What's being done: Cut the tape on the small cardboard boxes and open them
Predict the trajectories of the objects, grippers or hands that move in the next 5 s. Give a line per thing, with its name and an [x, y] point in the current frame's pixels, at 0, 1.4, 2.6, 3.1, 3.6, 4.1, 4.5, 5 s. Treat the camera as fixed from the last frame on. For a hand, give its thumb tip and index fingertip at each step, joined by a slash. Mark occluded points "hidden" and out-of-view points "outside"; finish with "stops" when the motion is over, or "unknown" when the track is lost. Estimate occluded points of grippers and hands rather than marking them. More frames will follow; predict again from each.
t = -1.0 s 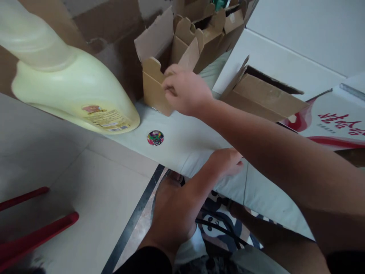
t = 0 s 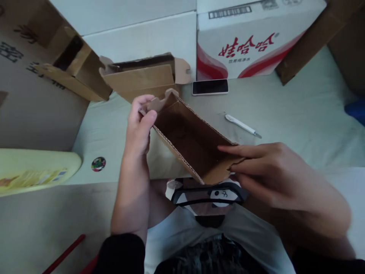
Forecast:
small brown cardboard box with clear tape: [188, 139] [193, 129] [192, 131] [192, 131] [192, 131] [192, 130] [192, 131] [197, 134]
right hand: [241, 170]/[239, 185] [227, 135]/[225, 107] [220, 138]/[214, 135] [220, 138]/[214, 135] [220, 138]/[213, 136] [219, 138]/[213, 135] [219, 138]/[214, 135] [241, 118]/[240, 117]

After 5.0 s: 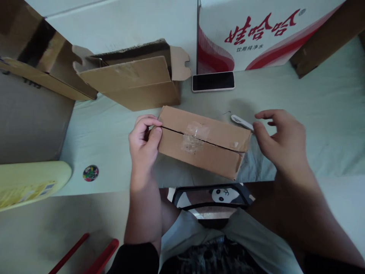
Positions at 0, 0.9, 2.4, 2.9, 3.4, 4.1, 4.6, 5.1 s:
small brown cardboard box with clear tape: [201, 142] [196, 140] [192, 117] [224, 123] [220, 127] [209, 131] [227, 140] [222, 141]
white utility knife: [244, 123] [247, 134] [265, 126] [276, 124] [253, 120] [308, 133] [325, 138] [311, 137]
left hand: [159, 127]/[159, 128] [148, 125]/[151, 125] [129, 121]/[141, 134] [182, 129]/[195, 147] [191, 136]/[187, 147] [190, 138]/[190, 119] [208, 155]/[211, 133] [205, 150]/[206, 133]
right hand: [253, 124]/[251, 121] [236, 144]/[227, 132] [241, 153]/[235, 137] [261, 130]/[252, 106] [239, 128]/[238, 118] [269, 119]/[284, 134] [357, 108]/[315, 138] [359, 111]/[305, 136]

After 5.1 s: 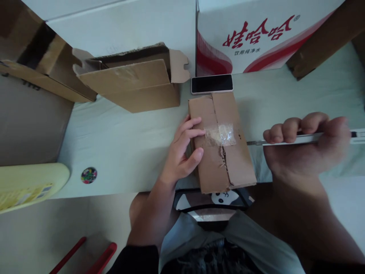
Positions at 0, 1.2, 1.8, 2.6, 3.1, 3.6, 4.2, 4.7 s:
small brown cardboard box with clear tape: [221, 142] [219, 142] [219, 142] [228, 149] stops
white utility knife: [308, 139] [303, 137] [313, 138] [298, 149] [296, 157] [296, 164] [296, 166] [296, 168]
left hand: [204, 152]/[205, 135] [201, 150]/[202, 135] [201, 149]/[202, 134] [214, 156]/[216, 141] [217, 158]/[226, 144] stops
right hand: [353, 114]/[303, 138] [323, 113]/[284, 135] outside/[317, 134] [263, 140]/[259, 133] unknown

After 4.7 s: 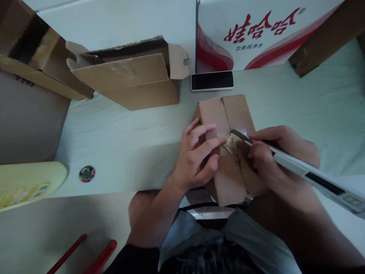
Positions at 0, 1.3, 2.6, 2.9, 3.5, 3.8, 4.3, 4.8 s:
right hand: [251, 143]/[246, 145] [249, 145]/[245, 150] [249, 145]/[246, 148] [248, 147]/[246, 149] [248, 147]/[247, 150] [249, 147]/[246, 150] [250, 149]/[247, 153] [248, 148]/[246, 153]

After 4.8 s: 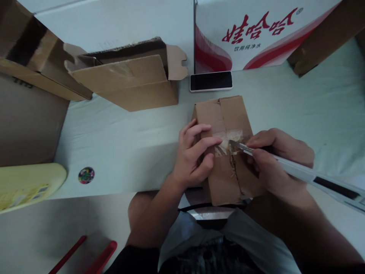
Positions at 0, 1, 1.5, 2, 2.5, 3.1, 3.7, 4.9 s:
small brown cardboard box with clear tape: [225, 151] [227, 150] [215, 147] [199, 147] [195, 139] [200, 138] [196, 126] [197, 118]
white utility knife: [301, 173] [314, 164] [255, 127] [248, 126] [278, 142] stops
left hand: [210, 154]/[220, 143] [210, 153]/[217, 143] [196, 146]/[200, 140] [187, 152]/[180, 143] [176, 144]/[168, 126] [172, 142]/[171, 121] [154, 133]/[149, 115] [160, 132]/[155, 126]
right hand: [247, 149]/[245, 154] [268, 156]/[273, 169] [254, 135]/[249, 127] [243, 129]/[243, 122] [227, 140]/[222, 136] [225, 137]/[225, 141] [231, 133]/[225, 119] [238, 144]/[233, 106]

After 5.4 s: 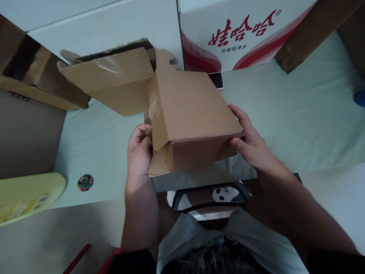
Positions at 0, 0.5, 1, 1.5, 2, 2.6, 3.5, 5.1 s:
left hand: [156, 137]/[150, 132] [154, 136]/[148, 134] [152, 136]/[146, 135] [153, 138]/[146, 135] [152, 134]/[146, 136] [150, 134]/[149, 135] [151, 130]/[150, 134] unknown
right hand: [229, 141]/[222, 105] [227, 141]/[222, 105] [226, 142]/[222, 106] [224, 140]/[221, 106] [223, 140]/[221, 106] [223, 141]/[221, 107] [223, 140]/[221, 107] [230, 128]/[242, 115]

